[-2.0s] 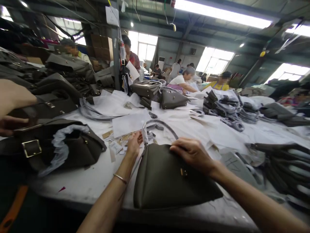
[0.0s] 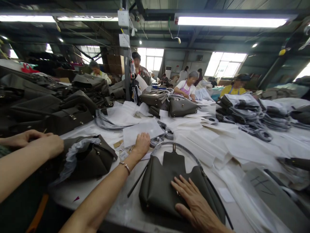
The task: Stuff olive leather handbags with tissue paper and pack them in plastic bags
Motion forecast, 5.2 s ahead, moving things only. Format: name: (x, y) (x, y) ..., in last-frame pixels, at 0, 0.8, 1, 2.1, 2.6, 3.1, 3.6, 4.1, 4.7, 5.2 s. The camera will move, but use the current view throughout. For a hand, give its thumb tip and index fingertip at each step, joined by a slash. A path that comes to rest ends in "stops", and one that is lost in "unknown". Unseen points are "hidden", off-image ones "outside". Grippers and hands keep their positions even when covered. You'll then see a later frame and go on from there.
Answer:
olive leather handbag: (174, 184) hidden hidden (174, 188) (176, 189) (174, 186) (176, 183) (176, 187) (177, 187) (177, 190)
white tissue paper sheet: (142, 131) (186, 179) (184, 182) (173, 181) (175, 181) (173, 180) (175, 189) (176, 193) (177, 192) (177, 199)
left hand: (150, 140)/(150, 136) (193, 210)/(194, 197) (181, 208)/(186, 195) (188, 225)/(182, 203) (182, 192)/(183, 193) unknown

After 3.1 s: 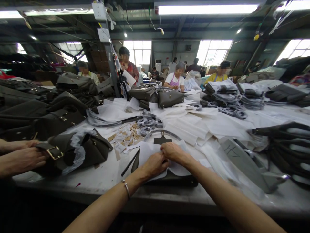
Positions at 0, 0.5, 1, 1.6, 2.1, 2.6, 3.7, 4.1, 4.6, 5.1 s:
white tissue paper sheet: (162, 159) (164, 166) (165, 168) (165, 168) (164, 172) (163, 172) (158, 166) (165, 160) (163, 166) (157, 163)
folded white foam sheet: hidden hidden hidden hidden hidden hidden (175, 126) (175, 126) (175, 132) (153, 141)
right hand: (166, 152)/(163, 154) (164, 149)/(167, 153) (166, 146)/(169, 136) (168, 141)/(170, 135) (163, 151)/(169, 159) (163, 153)/(168, 160) (167, 167)/(166, 169) (179, 136)/(179, 137) (184, 139)/(185, 134) (176, 145)/(169, 140)

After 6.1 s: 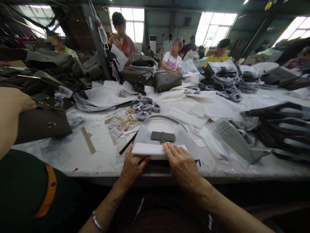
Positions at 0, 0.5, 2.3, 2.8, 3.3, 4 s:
olive leather handbag: (162, 144) (162, 146) (168, 142) (165, 141) stops
folded white foam sheet: (157, 150) (159, 151) (167, 146) stops
white foam tube: hidden hidden hidden hidden (235, 188) (174, 158)
left hand: (148, 158)/(149, 155) (147, 155)/(146, 156) (164, 157)/(174, 146) (161, 154)/(169, 146) (162, 150)/(169, 146) (165, 154)/(170, 146)
right hand: (174, 157)/(165, 146) (166, 166)/(161, 150) outside unknown

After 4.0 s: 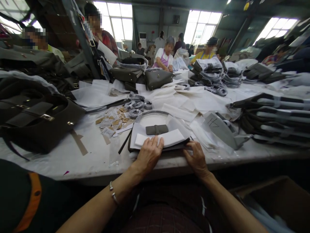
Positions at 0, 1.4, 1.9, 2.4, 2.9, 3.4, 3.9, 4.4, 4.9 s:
olive leather handbag: (157, 135) (155, 134) (153, 135) (152, 135) (150, 134) (151, 132) (153, 132) stops
folded white foam sheet: (160, 138) (154, 136) (153, 139) (153, 140) (151, 138) stops
white foam tube: (167, 152) (154, 148) (153, 149) hidden hidden hidden (180, 146) stops
olive leather handbag: (41, 120) (41, 120) (41, 120) (41, 120) (147, 108) (153, 91) (189, 87) (195, 89) (195, 89)
folded white foam sheet: (178, 113) (178, 113) (178, 113) (178, 113) (178, 113) (178, 113) (178, 113) (178, 113) (175, 102)
left hand: (158, 149)/(162, 140) (152, 144)/(159, 133) (154, 146)/(158, 139) (153, 146)/(157, 140) (152, 146)/(157, 139) (151, 146)/(157, 139) (151, 146)/(157, 139) (152, 145)/(157, 139) (153, 144)/(157, 139)
right hand: (185, 149)/(186, 147) (164, 137)/(160, 132) (163, 145)/(159, 140) (188, 122)/(190, 126) (157, 118)/(153, 104) (163, 95)/(167, 96) (194, 94)/(195, 92) (198, 114)/(200, 112) (185, 102)/(185, 106)

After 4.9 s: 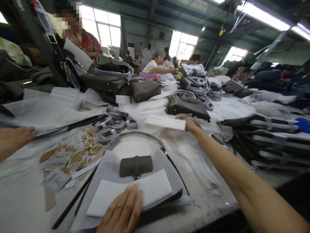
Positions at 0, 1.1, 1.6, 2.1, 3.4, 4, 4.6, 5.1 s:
olive leather handbag: (136, 177) (136, 177) (136, 178) (136, 179) (134, 185) (134, 184) (133, 187) (132, 186)
folded white foam sheet: (130, 193) (131, 193) (130, 193) (131, 192) (125, 198) (127, 197) (126, 198) (129, 199)
translucent wrapping strip: hidden hidden hidden hidden (200, 161) (200, 161) (201, 166) outside
left hand: (134, 212)/(142, 193) (134, 210)/(142, 193) (132, 214)/(142, 193) (133, 214)/(142, 193) (125, 220)/(138, 198) (127, 219)/(139, 198) (126, 219)/(139, 198) (130, 218)/(138, 200)
right hand: (176, 120)/(177, 125) (185, 123)/(184, 120) (193, 130)/(192, 131) unknown

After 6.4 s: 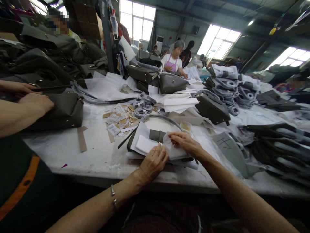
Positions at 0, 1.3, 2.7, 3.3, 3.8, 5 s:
olive leather handbag: (157, 144) (160, 141) (154, 143) (156, 141) (158, 133) (160, 139)
folded white foam sheet: (157, 148) (158, 146) (151, 144) (149, 139) (154, 136) (158, 144)
translucent wrapping strip: (170, 146) (171, 141) (164, 136) (162, 136) (170, 141) (174, 142)
left hand: (164, 157)/(165, 152) (159, 155)/(170, 151) (148, 151)/(155, 150) (147, 147)/(154, 144) (155, 144)/(165, 139) (161, 157)/(171, 152)
right hand: (171, 136)/(167, 139) (173, 133)/(167, 125) (169, 127)/(167, 117) (175, 131)/(176, 135) (172, 155)/(171, 159) (178, 128)/(179, 129)

